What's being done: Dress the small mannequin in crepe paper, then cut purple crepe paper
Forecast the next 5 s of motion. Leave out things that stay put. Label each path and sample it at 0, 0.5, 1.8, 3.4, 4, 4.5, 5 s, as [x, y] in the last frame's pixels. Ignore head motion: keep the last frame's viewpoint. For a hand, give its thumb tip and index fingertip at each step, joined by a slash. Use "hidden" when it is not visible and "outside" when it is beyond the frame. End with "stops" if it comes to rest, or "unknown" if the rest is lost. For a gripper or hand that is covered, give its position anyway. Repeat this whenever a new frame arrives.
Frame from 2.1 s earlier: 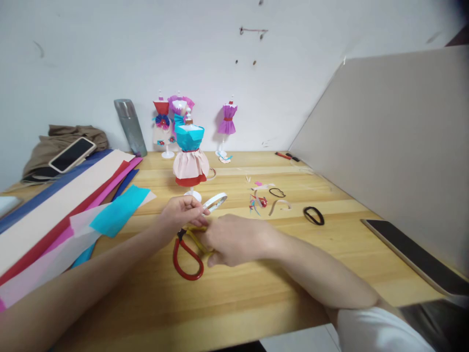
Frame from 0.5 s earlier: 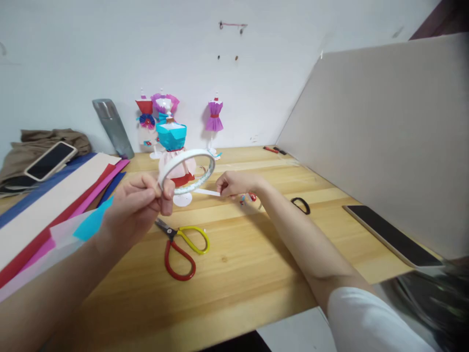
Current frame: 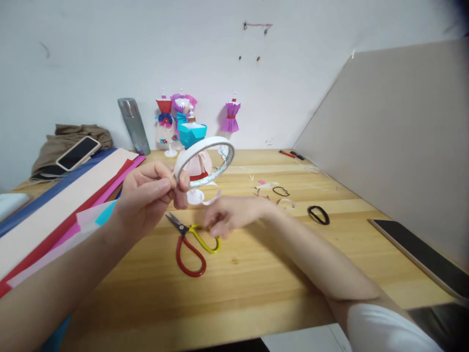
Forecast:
white tape roll: [204, 162] [168, 133] [186, 176] [195, 185] [194, 183] [201, 190] [208, 198]
scissors with red and yellow handles: [192, 241] [186, 246] [202, 233] [198, 260] stops
long white tape strip: [212, 199] [212, 199] hidden [183, 208] [231, 201] [270, 196] [267, 184]
left hand: [177, 183]/[173, 189] [129, 156]/[129, 171] [144, 183]/[143, 192] [162, 192]/[157, 198] [161, 189]/[157, 194] [176, 192]/[164, 202] [187, 199]/[180, 206]
right hand: [209, 238]/[212, 232] [184, 261]/[165, 229] [216, 192]/[183, 231] [187, 224]/[187, 223] [227, 201]/[227, 204] [276, 184]/[272, 186] [274, 172]/[271, 177]

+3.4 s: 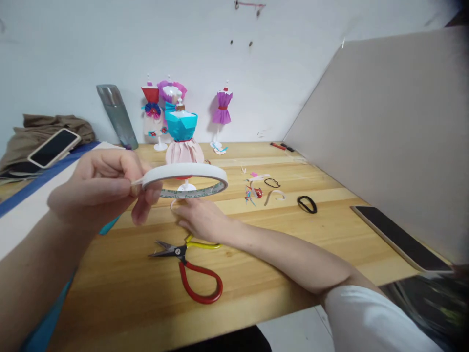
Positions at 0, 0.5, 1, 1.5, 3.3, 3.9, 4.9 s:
white tape roll: [185, 181] [184, 179] [192, 186] [200, 194] [206, 211] [202, 205] [168, 165]
scissors with red and yellow handles: [189, 261] [189, 261] [189, 261] [189, 261] [189, 261] [189, 261] [197, 249]
long white tape strip: [174, 204] [223, 195] [262, 188] [259, 176] stops
left hand: [144, 191]/[139, 198] [144, 187]/[140, 193] [163, 190]/[149, 201] [177, 196]/[169, 204] [192, 215]/[184, 220] [193, 212]/[185, 214] [150, 175]/[141, 181]
right hand: [179, 220]/[180, 220] [220, 195]/[220, 198] [268, 176]/[264, 178] [266, 164]/[263, 169] [298, 160]/[311, 169] [232, 243]/[233, 244] [231, 275]/[185, 242]

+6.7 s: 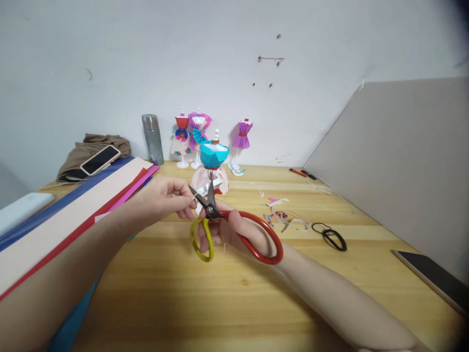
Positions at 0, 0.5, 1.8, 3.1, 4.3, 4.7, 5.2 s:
white tape roll: [207, 188] [205, 189] [200, 186] [198, 202] [213, 213] [219, 219] [224, 217]
scissors with red and yellow handles: [222, 222] [214, 229] [220, 239] [220, 239] [220, 239] [221, 240] [228, 259]
left hand: [201, 206]/[191, 208] [194, 204]/[185, 206] [188, 199]/[182, 202] [177, 219]/[167, 217] [206, 222]/[198, 221] [211, 227]/[204, 227] [221, 223]/[209, 224]
right hand: [231, 212]/[201, 219] [204, 245]/[201, 223] [220, 172]/[213, 172] [222, 167]/[217, 167] [236, 258]/[233, 256] [229, 254]/[223, 252] [238, 261]/[227, 258]

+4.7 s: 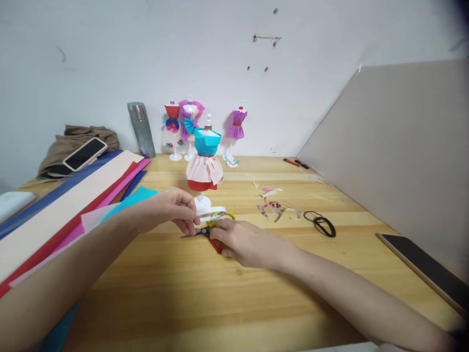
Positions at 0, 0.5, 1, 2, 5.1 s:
white tape roll: [211, 213] [216, 211] [217, 212] [222, 216] [235, 205]
scissors with red and yellow handles: [214, 234] [221, 252] [228, 251] [250, 250] [211, 256]
left hand: [203, 221]/[196, 222] [212, 217]/[201, 219] [213, 213]/[205, 217] [222, 222]/[214, 227] unknown
right hand: [222, 246]/[216, 244] [232, 252]/[221, 250] unknown

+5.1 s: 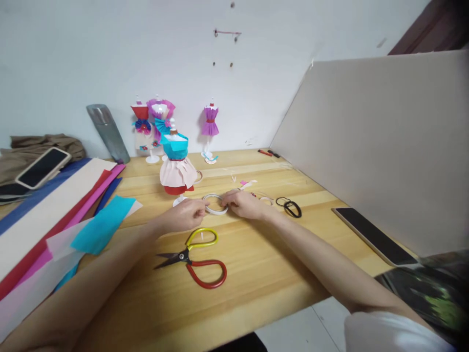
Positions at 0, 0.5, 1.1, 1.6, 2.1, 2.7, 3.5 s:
small narrow piece of tape: hidden hidden [190, 176] [192, 185] [193, 182] [196, 178] [193, 191]
right hand: [234, 205]/[222, 210] [229, 204]/[214, 208] [195, 178]/[190, 174] [189, 175]/[197, 182] [191, 177]/[195, 181] [199, 168]/[207, 177] [193, 178]/[200, 189]

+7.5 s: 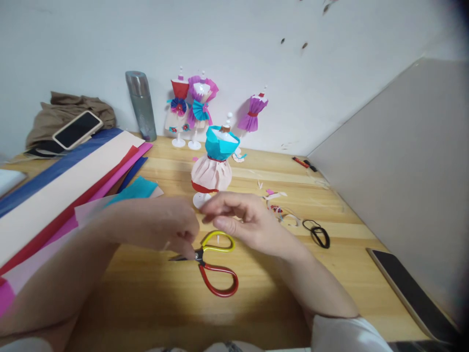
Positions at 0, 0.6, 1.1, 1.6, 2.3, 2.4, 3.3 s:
scissors with red and yellow handles: [209, 260] [205, 265] [237, 263] [239, 236] [232, 248] [233, 248] hidden
small narrow piece of tape: hidden [133, 155] hidden hidden [175, 203] stops
left hand: [196, 247]/[176, 246] [172, 129]/[157, 169] unknown
right hand: [207, 229]/[203, 223] [213, 274]/[203, 249] [249, 305]/[208, 255] [259, 241]/[214, 235] [248, 263]/[203, 243] [248, 264]/[202, 244] unknown

